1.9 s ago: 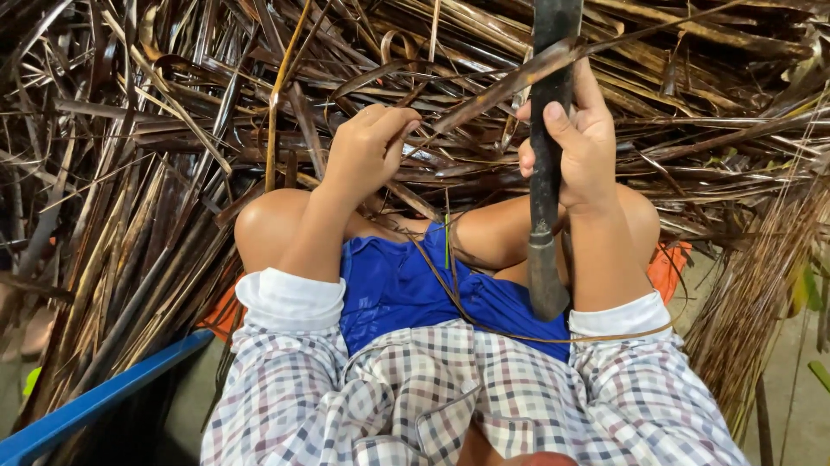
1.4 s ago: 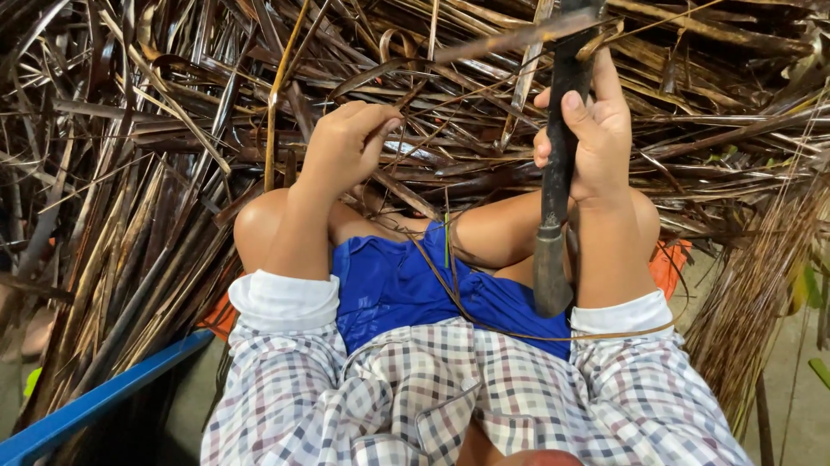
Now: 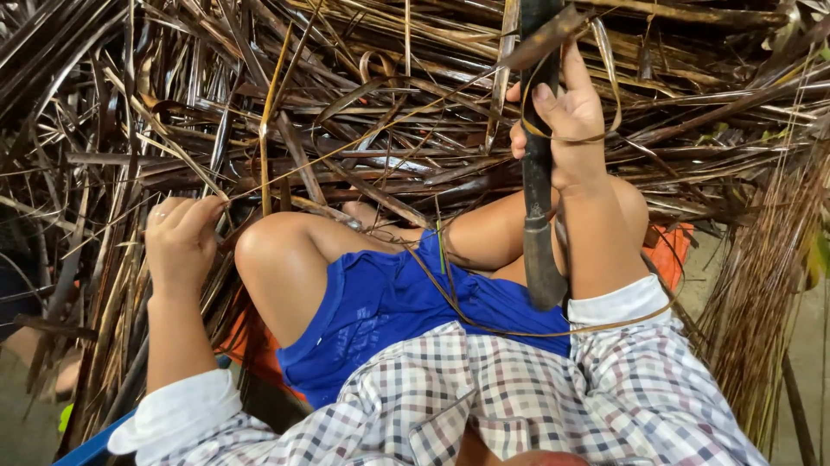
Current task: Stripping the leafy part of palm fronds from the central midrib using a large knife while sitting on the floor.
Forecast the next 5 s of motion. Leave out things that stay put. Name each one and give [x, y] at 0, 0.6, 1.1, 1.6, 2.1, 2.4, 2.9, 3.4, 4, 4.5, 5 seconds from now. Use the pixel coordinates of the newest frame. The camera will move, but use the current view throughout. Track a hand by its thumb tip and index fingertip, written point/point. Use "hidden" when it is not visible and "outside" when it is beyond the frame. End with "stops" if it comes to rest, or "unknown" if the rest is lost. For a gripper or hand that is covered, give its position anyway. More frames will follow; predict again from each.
large dark knife: [538, 110] [550, 110] [558, 111] [560, 117] [514, 151] [487, 142] [400, 168] [394, 180] [438, 157] [482, 137] [487, 138]
brown palm leaflet with thin midrib: [434, 104] [364, 134] [321, 155] [256, 192] [168, 138] [228, 96] [416, 88] [434, 110] [465, 96] [443, 105] [453, 118]
left hand: [204, 206]/[219, 204] [120, 241]/[145, 242] [65, 289]/[87, 274] [22, 320]/[29, 306] [156, 238]/[160, 233] [206, 207]/[209, 206] [341, 201]/[341, 203] [368, 186]/[372, 183] [358, 197]/[362, 193] [303, 204]/[316, 191] [285, 204]/[303, 199]
right hand: [537, 85]/[552, 31] [553, 85]/[575, 31] [561, 80]/[591, 20] [564, 75]/[594, 18] [501, 110]/[494, 98] [479, 118]/[490, 71] [412, 194]/[411, 125] [408, 205]/[401, 137] [441, 176]/[445, 102] [478, 150]/[500, 70] [485, 155]/[503, 71]

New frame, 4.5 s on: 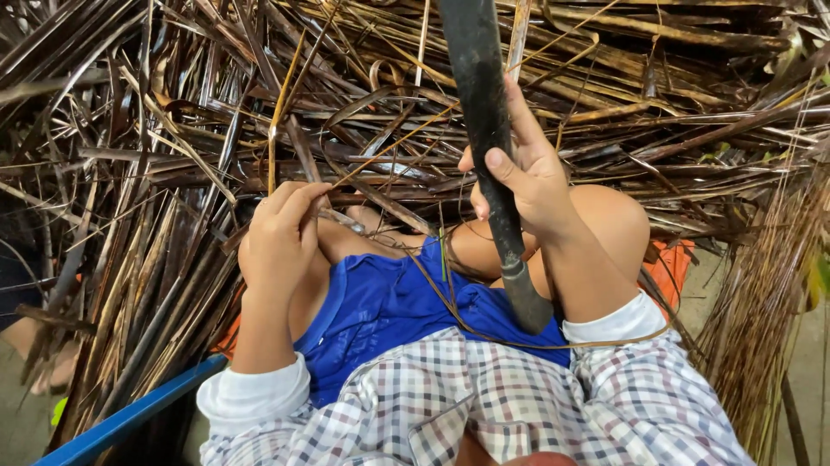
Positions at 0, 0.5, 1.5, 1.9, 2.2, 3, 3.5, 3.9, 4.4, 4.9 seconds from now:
large dark knife: [490, 142] [495, 143] [479, 148] [483, 146] [500, 141] [406, 160] [469, 148] [476, 147] [513, 128] [523, 131]
brown palm leaflet with thin midrib: [454, 110] [463, 123] [531, 112] [527, 109] [492, 121] [498, 137] [514, 121] [509, 122] [500, 130] [482, 149]
left hand: [313, 201]/[326, 190] [295, 202]/[312, 197] [369, 168]/[383, 160] [329, 186]/[343, 180] [310, 193]/[326, 188] [383, 189]/[392, 188] [355, 196]/[366, 195] [338, 207]/[348, 204] [307, 225]/[317, 225] [289, 240]/[298, 241]
right hand: [487, 154]/[510, 78] [493, 158]/[514, 80] [488, 189]/[503, 104] [493, 189]/[514, 104] [502, 183]/[527, 98] [441, 225]/[446, 139] [473, 199]/[488, 111] [481, 196]/[502, 106] [509, 183]/[541, 92] [516, 179]/[551, 91]

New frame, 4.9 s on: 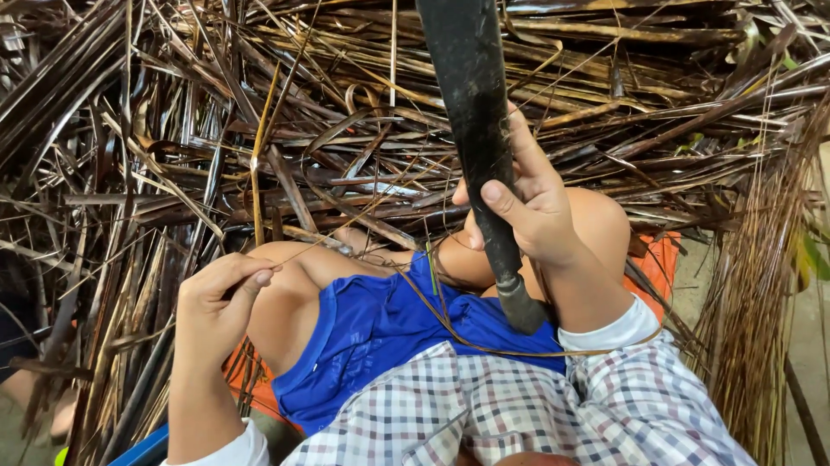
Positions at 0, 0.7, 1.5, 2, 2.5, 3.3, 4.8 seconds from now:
large dark knife: [484, 142] [502, 135] [508, 136] [516, 130] [478, 137] [475, 148] [449, 152]
brown palm leaflet with thin midrib: [447, 162] [427, 164] [402, 176] [300, 169] [175, 128] [409, 136] [431, 131]
left hand: [270, 267]/[279, 267] [233, 272]/[240, 269] [200, 286]/[209, 281] [120, 291]/[129, 280] [99, 229]/[105, 236] [295, 201]/[295, 198] [411, 158]/[433, 153]
right hand: [482, 189]/[505, 101] [503, 182]/[532, 98] [508, 178]/[542, 95] [512, 166]/[553, 84] [479, 167]/[479, 118] [476, 167]/[497, 91] [458, 202]/[473, 123]

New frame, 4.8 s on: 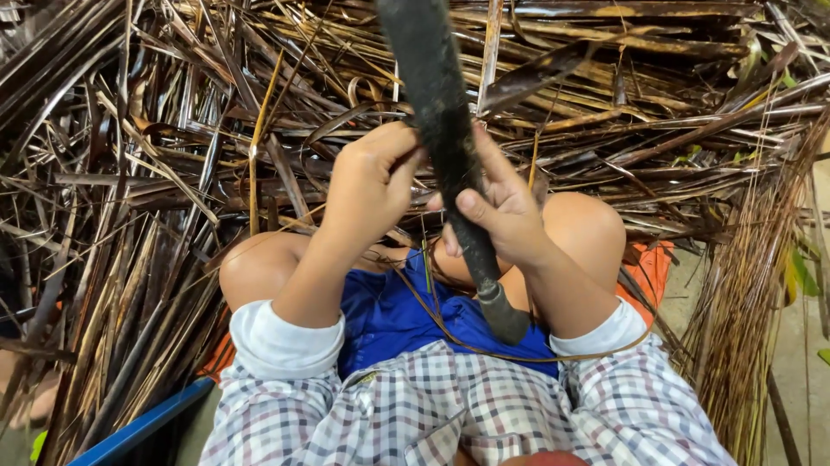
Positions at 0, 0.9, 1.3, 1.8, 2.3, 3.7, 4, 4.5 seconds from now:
large dark knife: [451, 149] [402, 168] [499, 143] [422, 156] [389, 167] [461, 151] [466, 151] [537, 129]
brown palm leaflet with thin midrib: [434, 127] [392, 156] [400, 165] [388, 173] [382, 185] [381, 193] [368, 196] [309, 192]
left hand: [413, 154]/[435, 150] [363, 184]/[378, 181] [364, 184]/[380, 176] [365, 187]/[379, 180] [363, 188]/[382, 194] [355, 205]/[367, 206] [349, 208]/[358, 204] [267, 222]/[291, 210]
right hand: [458, 199]/[477, 122] [435, 226]/[425, 142] [490, 176]/[501, 94] [443, 214]/[450, 123] [419, 233]/[417, 147] [461, 197]/[470, 119] [466, 196]/[477, 118] [520, 138]/[560, 65]

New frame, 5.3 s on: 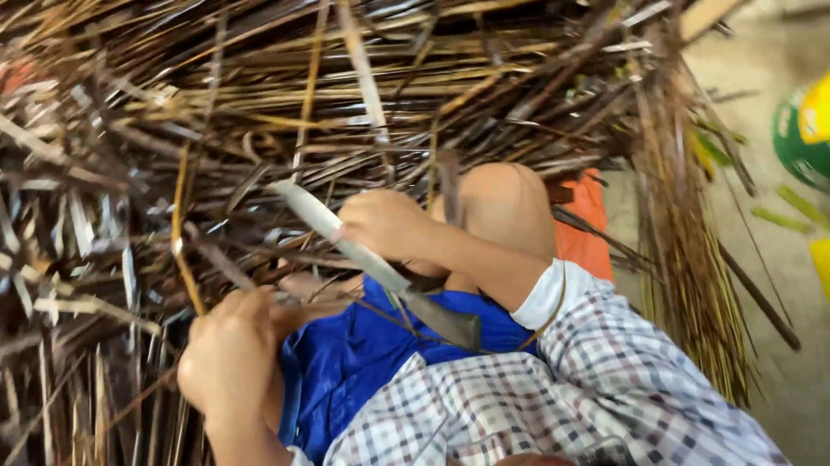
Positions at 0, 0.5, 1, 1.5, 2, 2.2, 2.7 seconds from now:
brown palm leaflet with thin midrib: [318, 278] [603, 176] [689, 205] hidden hidden hidden hidden
glossy flat brown palm leaflet: [364, 78] [364, 78] [364, 78] [364, 78] [346, 85] [330, 67] [293, 75]
left hand: [261, 312]/[270, 296] [349, 291]/[326, 242] [230, 258]/[233, 251] [246, 272]/[257, 244] [246, 274]/[251, 255] [241, 267]/[249, 249] [298, 180]/[270, 152]
right hand: [332, 239]/[350, 234] [548, 176]/[515, 172] [714, 306]/[719, 301] [472, 106]/[466, 92] [366, 128]/[367, 127] [350, 103]/[344, 106] [297, 149]/[297, 142]

